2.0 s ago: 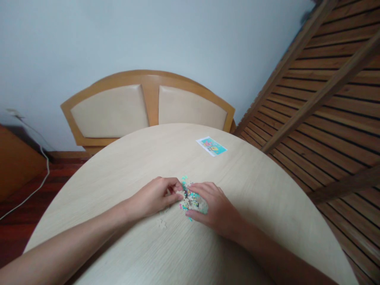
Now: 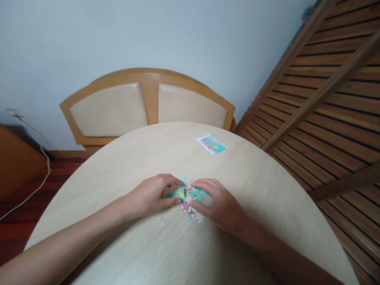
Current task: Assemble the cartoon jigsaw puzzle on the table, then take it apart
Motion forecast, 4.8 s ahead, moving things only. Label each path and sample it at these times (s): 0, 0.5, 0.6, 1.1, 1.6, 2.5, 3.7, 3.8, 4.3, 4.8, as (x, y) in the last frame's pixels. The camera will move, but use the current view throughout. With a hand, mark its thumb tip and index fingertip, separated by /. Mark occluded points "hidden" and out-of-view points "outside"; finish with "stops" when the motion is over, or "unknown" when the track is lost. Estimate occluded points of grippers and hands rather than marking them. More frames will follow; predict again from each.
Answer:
pile of colorful jigsaw pieces: (188, 197) (182, 197) (183, 197) (183, 198) (184, 199) (184, 196) (188, 197) (189, 197) (199, 200) (200, 204)
left hand: (181, 201)/(184, 190) (169, 209)/(175, 198) (169, 210)/(177, 199) (170, 208)/(174, 194) (167, 210)/(170, 200) (176, 195)/(177, 184) (186, 191)/(189, 193) (186, 195)/(189, 189) (188, 195)/(193, 196) (196, 225)/(203, 191)
right hand: (190, 204)/(189, 190) (189, 201)/(185, 199) (192, 198)/(189, 198) (201, 189)/(199, 193) (196, 190)/(197, 192) (188, 210)/(184, 203) (188, 208)/(189, 191) (191, 210)/(191, 187) (201, 188)/(198, 183) (201, 191)/(197, 182)

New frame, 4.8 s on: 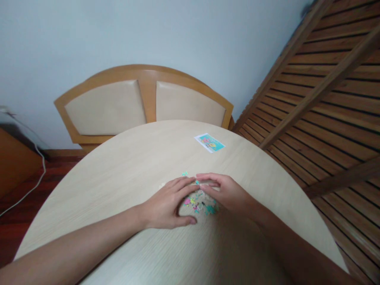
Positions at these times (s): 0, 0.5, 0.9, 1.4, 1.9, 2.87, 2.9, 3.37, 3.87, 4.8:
pile of colorful jigsaw pieces: (198, 202) (197, 197) (190, 196) (182, 197) (189, 195) (168, 187) (167, 187) (162, 170) (168, 177) (146, 150)
left hand: (195, 223)/(201, 188) (191, 195)/(193, 193) (183, 185)/(184, 187) (158, 217)/(173, 177) (188, 193)/(194, 177) (161, 153)/(176, 164) (160, 152)/(175, 162) (149, 147)/(163, 153) (158, 152)/(173, 155) unknown
right hand: (200, 189)/(195, 180) (202, 198)/(198, 194) (203, 187)/(198, 181) (202, 230)/(196, 180) (181, 211)/(188, 174) (158, 203)/(169, 170) (157, 200)/(167, 169) (160, 170)/(158, 168) (160, 188)/(168, 163) (144, 148)/(143, 147)

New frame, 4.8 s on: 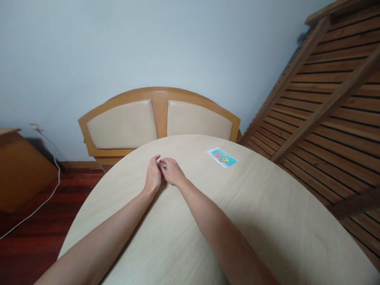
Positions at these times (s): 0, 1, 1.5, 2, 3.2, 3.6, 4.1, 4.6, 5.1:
pile of colorful jigsaw pieces: (163, 166) (169, 169) (167, 173) (167, 173) (168, 172) (170, 170) (202, 193) (211, 204) (207, 203)
cartoon reference picture card: (222, 158) (219, 155) (210, 155) stops
right hand: (161, 164)/(159, 163) (221, 171)/(220, 165) (216, 172)/(217, 162) (218, 191)/(219, 175) (218, 192)/(218, 176) (219, 192)/(218, 176) (219, 191)/(218, 176) (221, 184)/(216, 184) (219, 201)/(217, 198)

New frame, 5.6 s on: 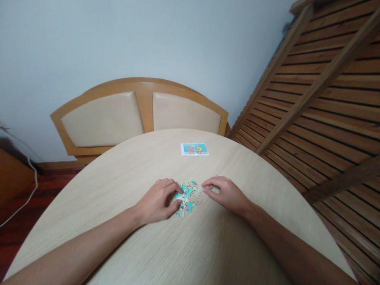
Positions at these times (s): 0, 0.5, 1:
right hand: (204, 189)/(202, 189) (208, 181)/(205, 182) (206, 184)/(205, 186)

